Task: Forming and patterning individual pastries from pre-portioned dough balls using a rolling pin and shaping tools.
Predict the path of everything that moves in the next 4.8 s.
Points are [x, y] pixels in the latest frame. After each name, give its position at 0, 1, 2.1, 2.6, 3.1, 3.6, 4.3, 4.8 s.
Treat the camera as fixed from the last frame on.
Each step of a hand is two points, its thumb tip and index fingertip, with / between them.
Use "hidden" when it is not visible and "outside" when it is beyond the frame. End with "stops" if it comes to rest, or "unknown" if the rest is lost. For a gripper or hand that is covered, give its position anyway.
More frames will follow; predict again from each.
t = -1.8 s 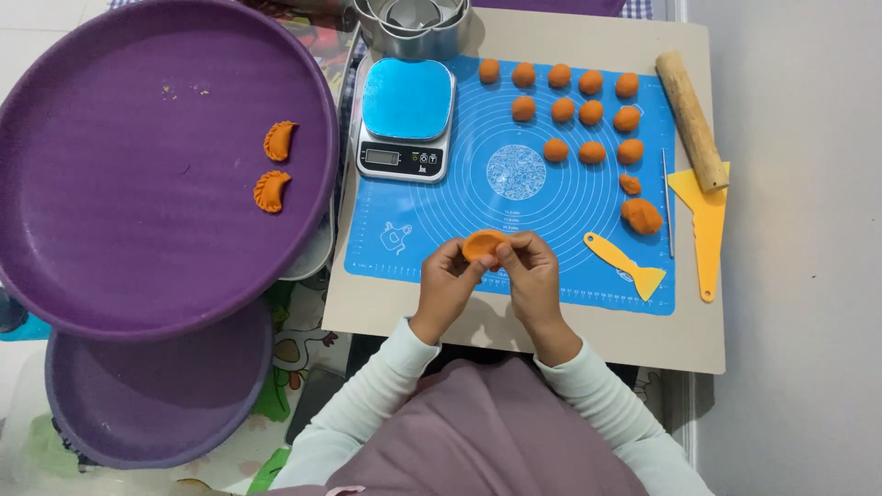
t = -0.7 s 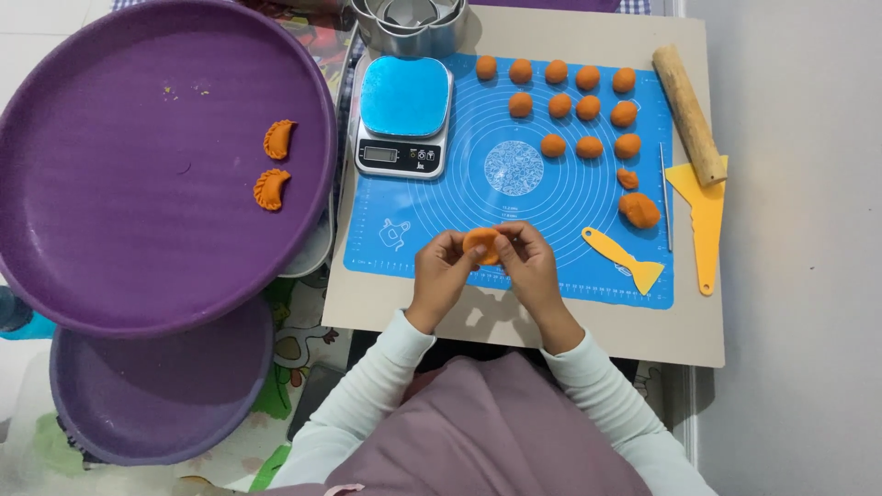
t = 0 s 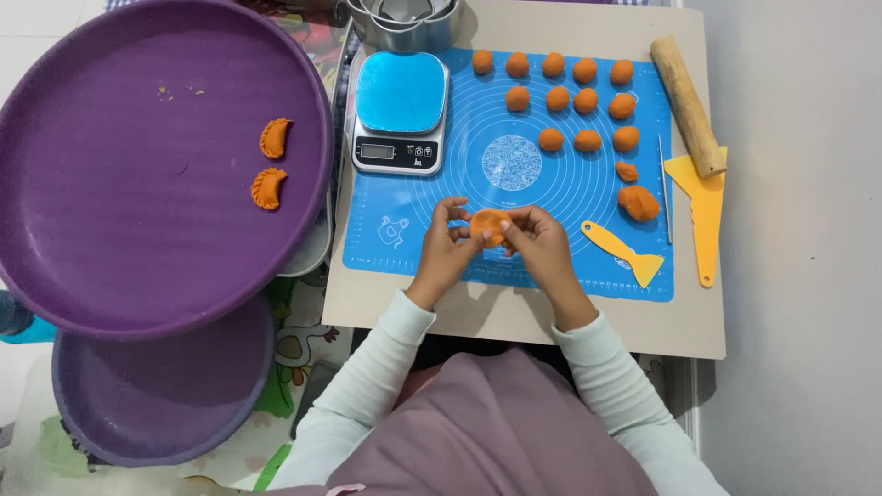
orange dough disc: [489, 227] [500, 231] [493, 227] [493, 227] [493, 227] [493, 227] [493, 215] [509, 237]
wooden rolling pin: [688, 106] [687, 103] [494, 219] [490, 217] [492, 237] [493, 224] [490, 214] [494, 241]
left hand: [488, 235]/[464, 204] [500, 257]/[506, 195] [473, 180]/[450, 143] [470, 174]/[436, 134] [467, 220]/[446, 186] [477, 203]/[451, 158] [475, 176]/[444, 131] [508, 252]/[513, 225]
right hand: [502, 223]/[503, 214] [682, 122]/[701, 98] [505, 193]/[521, 153] [500, 197]/[518, 152] [510, 231]/[521, 189] [509, 214]/[522, 181] [515, 188]/[519, 145] [524, 255]/[538, 203]

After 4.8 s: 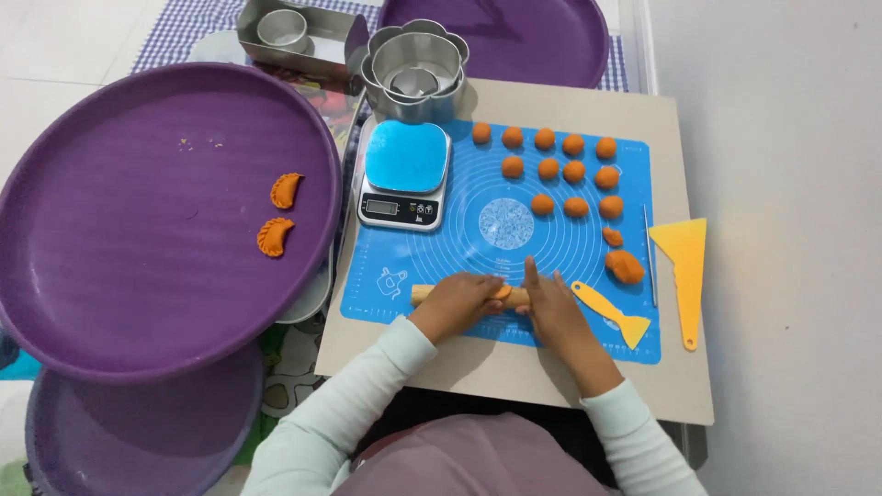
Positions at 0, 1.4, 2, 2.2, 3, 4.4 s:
orange dough disc: [502, 292] [467, 286] [467, 286] [467, 286] [467, 286] [490, 303]
wooden rolling pin: [488, 296] [475, 290] [475, 266] [474, 276] [478, 310] [479, 306]
left hand: [500, 306]/[506, 281] [446, 243]/[428, 211] [450, 199]/[426, 166] [448, 216]/[424, 182] [448, 296]/[430, 257] [477, 311]/[491, 293]
right hand: [516, 309]/[530, 261] [500, 307]/[497, 281] [488, 227]/[514, 190] [486, 248]/[508, 206] [493, 318]/[515, 279] [504, 319]/[515, 273]

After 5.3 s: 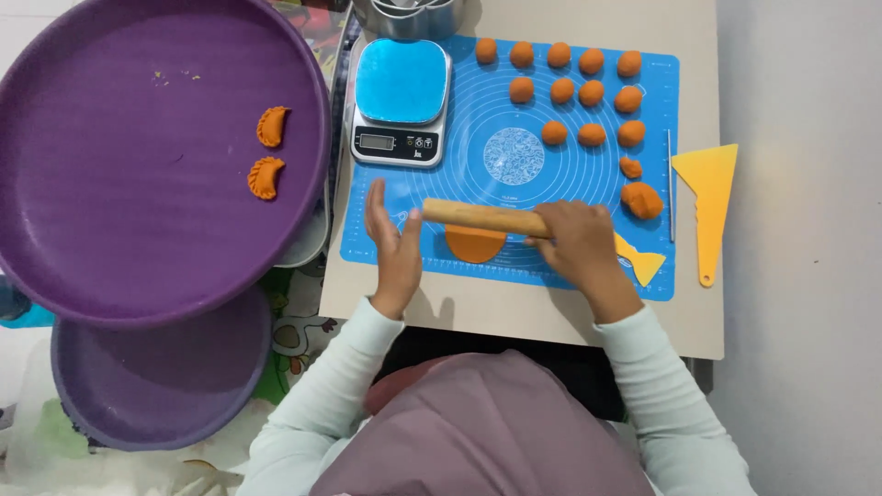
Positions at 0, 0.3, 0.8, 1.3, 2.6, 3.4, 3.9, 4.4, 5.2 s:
orange dough disc: [475, 238] [475, 238] [475, 238] [475, 238] [486, 236] [509, 239] stops
wooden rolling pin: [507, 220] [487, 225] [479, 246] [480, 233] [647, 222] [640, 218] [594, 217] [516, 227] [505, 254]
left hand: [418, 213]/[380, 179] [458, 180]/[431, 139] [450, 233]/[429, 196] [457, 211]/[428, 168] [482, 222]/[485, 189] [490, 218]/[487, 194] [472, 229]/[456, 195] [483, 183]/[473, 150] [480, 265]/[462, 219]
right hand: [532, 242]/[536, 214] [509, 238]/[506, 216] [501, 237]/[516, 201] [507, 209]/[523, 169] [606, 248]/[622, 233] [607, 246]/[627, 225] [580, 244]/[603, 222] [530, 246]/[529, 216] [528, 265]/[541, 225]

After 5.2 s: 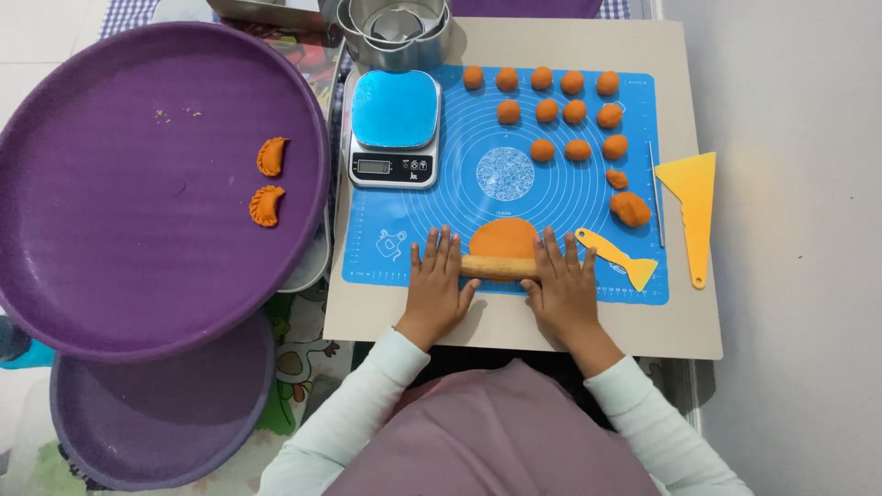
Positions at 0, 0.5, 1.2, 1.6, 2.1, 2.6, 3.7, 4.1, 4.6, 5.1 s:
orange dough disc: [504, 247] [504, 247] [504, 247] [507, 249] [518, 252] [480, 234] stops
wooden rolling pin: [502, 267] [499, 223] [540, 170] [567, 197] [596, 189] [496, 259] [490, 206] [491, 247] [566, 203] [558, 206]
left hand: [478, 280]/[459, 236] [473, 204]/[439, 167] [479, 246]/[467, 230] [490, 234]/[484, 235] [515, 224]/[517, 211] [454, 229]/[442, 203] [471, 150]/[438, 110] [471, 251]/[453, 213] [466, 217]/[459, 211] [473, 216]/[464, 217]
right hand: [525, 277]/[535, 238] [507, 181]/[512, 141] [555, 202]/[566, 166] [573, 230]/[592, 194] [595, 228]/[610, 195] [505, 273]/[503, 248] [505, 150]/[520, 124] [501, 265]/[507, 212] [572, 228]/[594, 202] [565, 235]/[588, 204]

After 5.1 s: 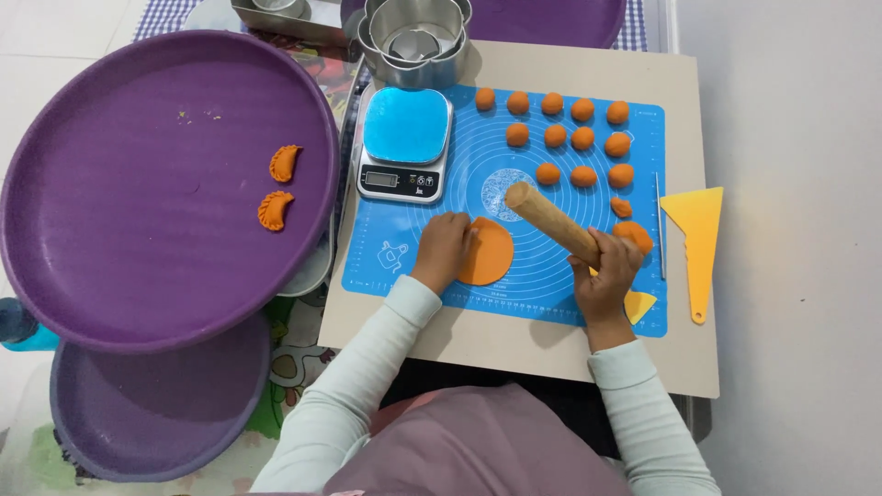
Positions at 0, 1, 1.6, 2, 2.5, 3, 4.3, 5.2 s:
wooden rolling pin: [560, 227] [536, 231] [493, 269] [495, 230] [490, 271] [495, 256] [503, 248] [657, 131]
left hand: [475, 232]/[466, 232] [439, 207]/[429, 185] [467, 245]/[456, 210] [481, 186]/[458, 147] [471, 287]/[451, 238] [479, 299]/[458, 274] [500, 320]/[490, 267] [446, 260]/[430, 236]
right hand: [564, 257]/[590, 228] [552, 260]/[571, 235] [508, 270]/[517, 238] [520, 189]/[530, 163] [509, 282]/[519, 245] [513, 253]/[507, 223] [504, 242]/[497, 224] [658, 152]/[677, 159]

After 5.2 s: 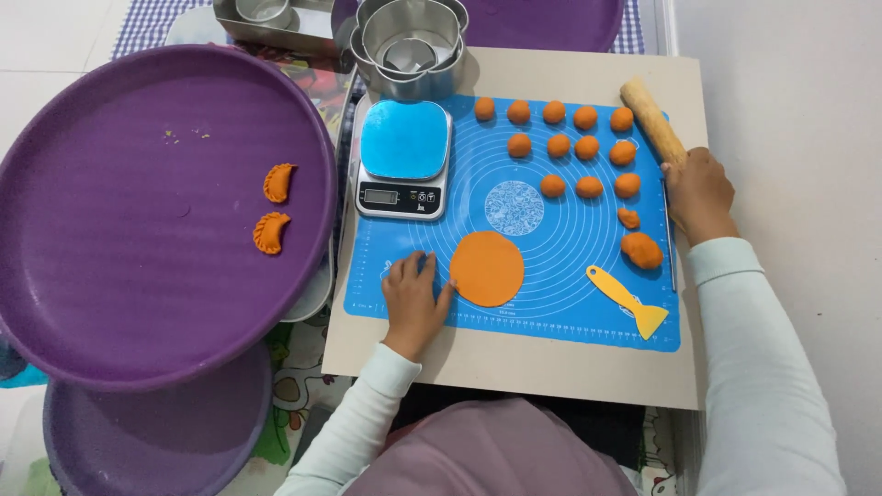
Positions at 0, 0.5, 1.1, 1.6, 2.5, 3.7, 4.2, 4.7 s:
orange dough disc: [487, 269] [487, 269] [487, 269] [486, 272] [523, 307] [505, 282] [496, 286] [496, 286]
small orange dough piece: [628, 218] [628, 218] [628, 218] [628, 218] [628, 218] [630, 210] [497, 335] [501, 347]
left hand: [452, 281]/[433, 256] [461, 283]/[447, 256] [454, 283]/[435, 249] [451, 279]/[436, 250] [492, 284]/[503, 271] [511, 285]/[506, 256] [516, 349]/[517, 323] [515, 353]/[513, 347]
right hand: [665, 162]/[684, 168] [665, 158]/[688, 147] [469, 232]/[454, 227] [460, 246]/[464, 235] [540, 256]/[526, 252] [624, 219]/[636, 207] [500, 346]/[497, 331] [506, 345]/[507, 343]

